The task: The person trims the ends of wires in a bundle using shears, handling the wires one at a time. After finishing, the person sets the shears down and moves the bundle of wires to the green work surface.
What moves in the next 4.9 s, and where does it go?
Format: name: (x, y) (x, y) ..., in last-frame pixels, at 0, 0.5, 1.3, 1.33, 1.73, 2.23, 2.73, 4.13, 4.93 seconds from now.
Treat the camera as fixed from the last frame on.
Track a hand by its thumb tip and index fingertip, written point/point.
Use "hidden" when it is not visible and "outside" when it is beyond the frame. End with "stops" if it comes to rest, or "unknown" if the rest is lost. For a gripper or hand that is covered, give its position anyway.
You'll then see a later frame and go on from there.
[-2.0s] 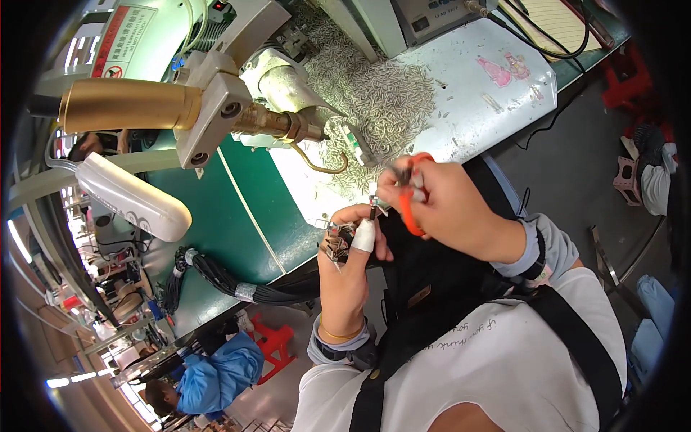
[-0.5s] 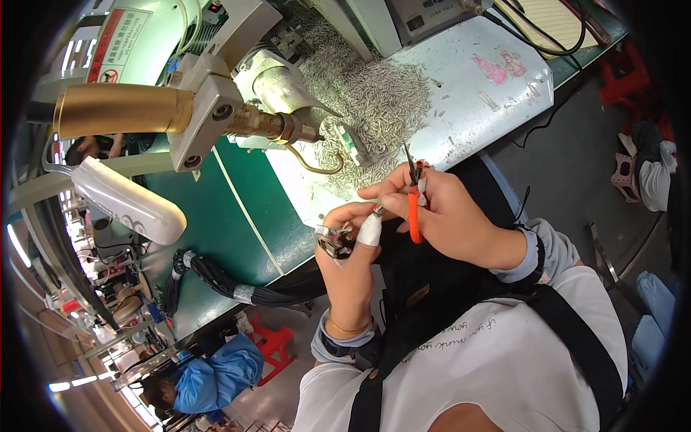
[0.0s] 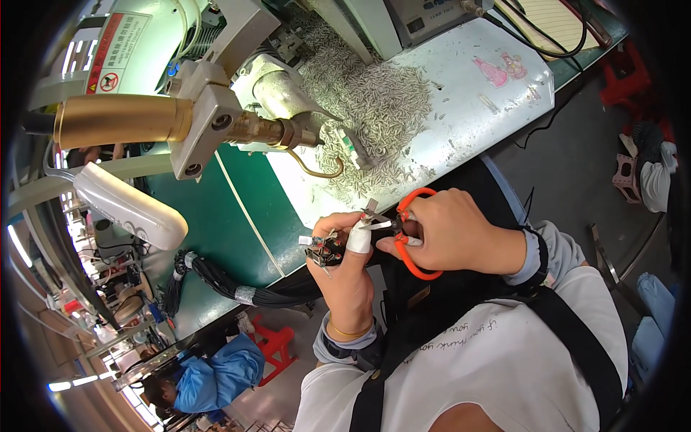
orange-handled shears: (402, 227) (406, 206) (355, 127) (356, 127) (387, 148) (392, 209) (407, 194) (416, 243) (397, 227)
bundle of black wires: (327, 251) (307, 195) (300, 182) (300, 183) (300, 206) (347, 249) (342, 257) (337, 251) (321, 255)
left hand: (362, 230)/(352, 219) (338, 185)/(335, 174) (331, 169)/(326, 155) (331, 168)/(327, 154) (333, 190)/(340, 174) (382, 228)/(378, 203) (377, 240)/(373, 220) (372, 230)/(360, 220) (352, 234)/(342, 228)
right hand: (392, 250)/(421, 228) (386, 216)/(394, 224) (357, 145)/(374, 144) (358, 144)/(375, 144) (376, 156)/(387, 156) (380, 226)/(375, 210) (377, 218)/(373, 198) (389, 220)/(381, 209) (389, 246)/(415, 227)

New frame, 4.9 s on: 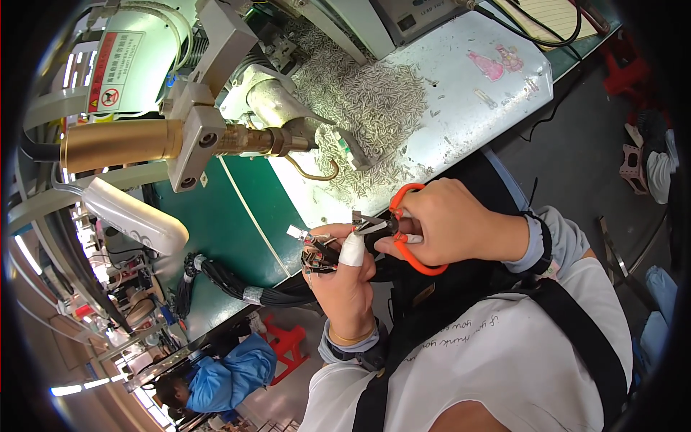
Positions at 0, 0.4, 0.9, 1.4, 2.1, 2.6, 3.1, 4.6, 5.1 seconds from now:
orange-handled shears: (397, 226) (401, 226) (371, 128) (355, 124) (361, 130) (386, 189) (421, 217) (416, 207) (399, 226)
bundle of black wires: (322, 256) (320, 239) (304, 172) (300, 178) (296, 181) (352, 237) (332, 244) (331, 253) (327, 261)
left hand: (352, 234)/(342, 228) (350, 222)/(343, 216) (326, 163)/(329, 161) (326, 164)/(328, 158) (329, 171)/(332, 162) (379, 227)/(383, 204) (370, 238)/(364, 207) (359, 227)/(349, 228) (354, 234)/(342, 232)
right hand: (390, 245)/(415, 225) (396, 238)/(418, 234) (370, 145)/(382, 150) (357, 146)/(364, 146) (353, 148)/(367, 147) (365, 212)/(374, 214) (389, 197)/(381, 191) (381, 220)/(390, 217) (397, 242)/(423, 227)

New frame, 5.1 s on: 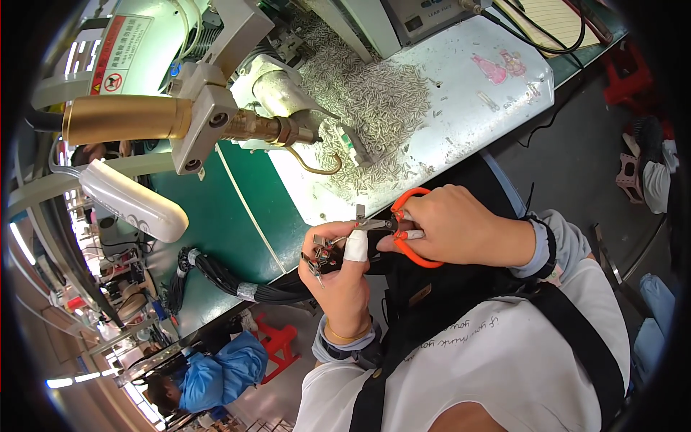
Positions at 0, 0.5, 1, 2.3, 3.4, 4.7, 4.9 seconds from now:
orange-handled shears: (397, 225) (389, 139) (356, 123) (391, 187) (422, 232) (403, 226) (394, 232)
bundle of black wires: (325, 257) (305, 170) (300, 176) (338, 242) (338, 255) (325, 265) (326, 261)
left hand: (354, 231)/(341, 229) (330, 161)/(332, 156) (327, 162)/(331, 153) (371, 226)/(373, 209) (377, 237)/(362, 224) (354, 235)/(346, 229) (354, 233)/(346, 227)
right hand: (395, 241)/(422, 226) (380, 153)/(391, 163) (359, 140)/(370, 141) (381, 195)/(376, 179) (398, 218)/(389, 217) (391, 240)/(414, 225) (386, 254)/(416, 236)

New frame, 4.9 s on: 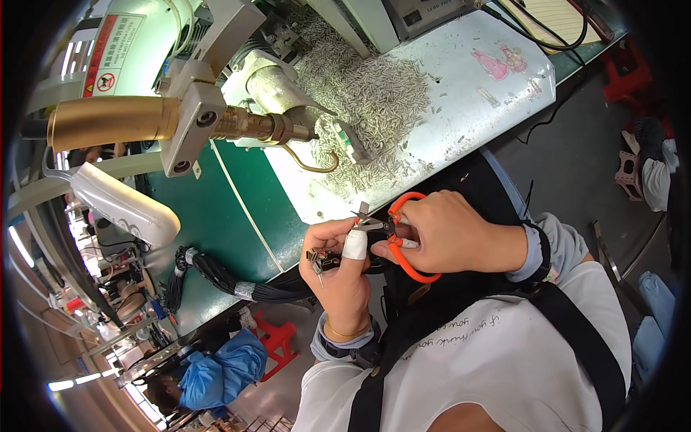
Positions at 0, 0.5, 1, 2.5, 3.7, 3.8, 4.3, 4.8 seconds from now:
orange-handled shears: (394, 230) (393, 165) (353, 121) (427, 250) (398, 225) (398, 224) (364, 121) (353, 121)
bundle of black wires: (325, 260) (299, 173) (296, 174) (333, 261) (327, 260) (325, 256) (299, 171) (295, 173)
left hand: (353, 231)/(345, 225) (329, 162)/(329, 157) (324, 161)/(326, 151) (369, 233)/(363, 224) (364, 225)/(352, 221) (359, 222)/(350, 217) (331, 157)/(329, 150) (323, 158)/(327, 155)
right hand: (385, 252)/(416, 234) (379, 178)/(389, 181) (355, 138)/(366, 137) (390, 228)/(389, 213) (390, 245)/(417, 229) (389, 239)/(417, 231) (366, 141)/(376, 148) (357, 138)/(367, 139)

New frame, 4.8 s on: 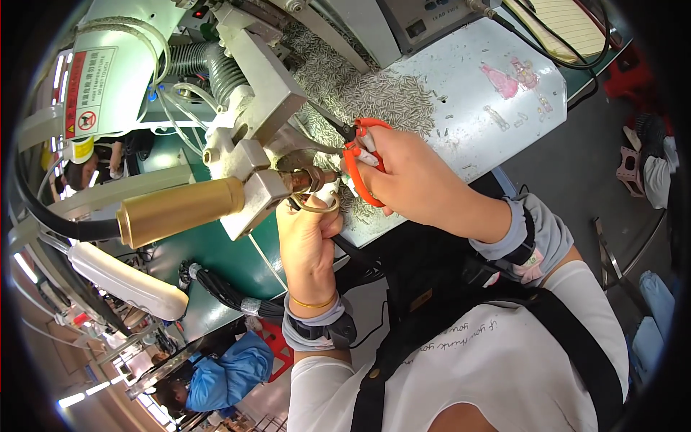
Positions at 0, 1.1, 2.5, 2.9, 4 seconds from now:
orange-handled shears: (353, 145) (397, 208) (431, 270) (423, 239) (419, 202)
bundle of black wires: (295, 202) (354, 266) (343, 269) (347, 284) (304, 214)
left hand: (323, 186)/(327, 179) (385, 255)/(365, 218) (373, 257)/(371, 245) (377, 255)/(363, 249) (331, 197)/(332, 193)
right hand: (358, 164)/(368, 164) (382, 248)/(380, 222) (404, 240)/(395, 242) (389, 243)/(391, 241) (383, 218)/(400, 233)

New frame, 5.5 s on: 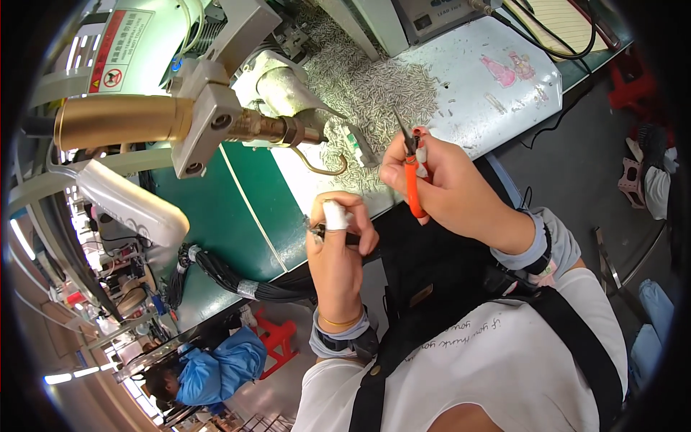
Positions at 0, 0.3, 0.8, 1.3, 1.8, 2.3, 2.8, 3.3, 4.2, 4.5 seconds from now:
orange-handled shears: (411, 164) (401, 216) (417, 190) (435, 250) (432, 251) (429, 222) (402, 233) (367, 121) (377, 136) (392, 188)
bundle of black wires: (321, 232) (358, 244) (362, 255) (347, 247) (351, 259) (339, 273) (333, 262) (311, 171) (317, 187) (352, 223)
left hand: (335, 212)/(345, 199) (396, 236)/(379, 197) (393, 238)/(389, 217) (363, 242)/(375, 228) (386, 242)/(373, 231) (372, 246)/(357, 239) (361, 229)/(354, 226) (336, 157)/(339, 155) (340, 175)/(340, 167) (376, 209)/(368, 189)
right hand: (389, 177)/(395, 178) (389, 229)/(386, 218) (390, 218)/(387, 211) (402, 230)/(390, 224) (402, 228)/(397, 226) (394, 234)/(406, 229) (391, 252)/(412, 247) (366, 137)/(381, 139) (368, 152)/(384, 153) (379, 200)/(392, 193)

